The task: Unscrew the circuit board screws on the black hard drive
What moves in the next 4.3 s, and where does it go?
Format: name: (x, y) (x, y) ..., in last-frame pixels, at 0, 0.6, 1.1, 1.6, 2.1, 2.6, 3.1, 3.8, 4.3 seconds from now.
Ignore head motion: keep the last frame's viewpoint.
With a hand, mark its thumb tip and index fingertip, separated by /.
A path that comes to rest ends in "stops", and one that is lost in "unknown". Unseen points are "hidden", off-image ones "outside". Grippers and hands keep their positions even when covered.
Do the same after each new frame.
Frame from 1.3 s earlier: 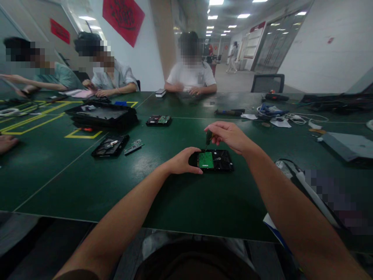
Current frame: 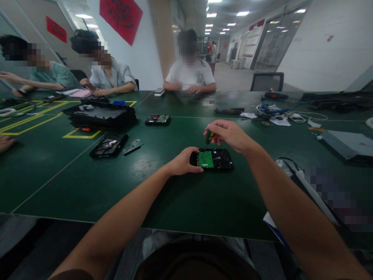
left hand: (202, 171)/(201, 151) (202, 153)/(200, 153) (204, 156)/(199, 158) (204, 159)/(198, 155) (204, 161)/(199, 156) stops

